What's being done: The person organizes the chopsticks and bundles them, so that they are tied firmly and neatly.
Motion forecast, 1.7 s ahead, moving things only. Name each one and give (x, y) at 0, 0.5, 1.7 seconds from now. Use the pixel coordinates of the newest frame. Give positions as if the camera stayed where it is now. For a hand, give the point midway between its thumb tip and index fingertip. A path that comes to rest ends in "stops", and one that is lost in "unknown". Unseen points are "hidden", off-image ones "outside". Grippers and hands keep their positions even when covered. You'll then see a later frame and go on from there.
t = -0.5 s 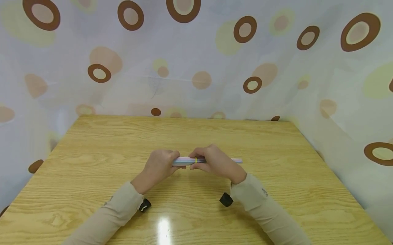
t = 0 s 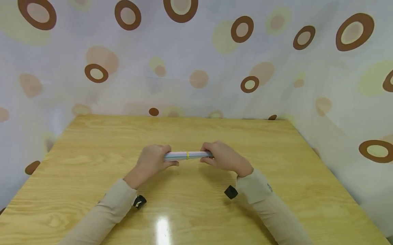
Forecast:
bundle of pastel chopsticks with yellow band: (189, 155) (187, 160) (185, 165)
left hand: (179, 161) (175, 161) (172, 165)

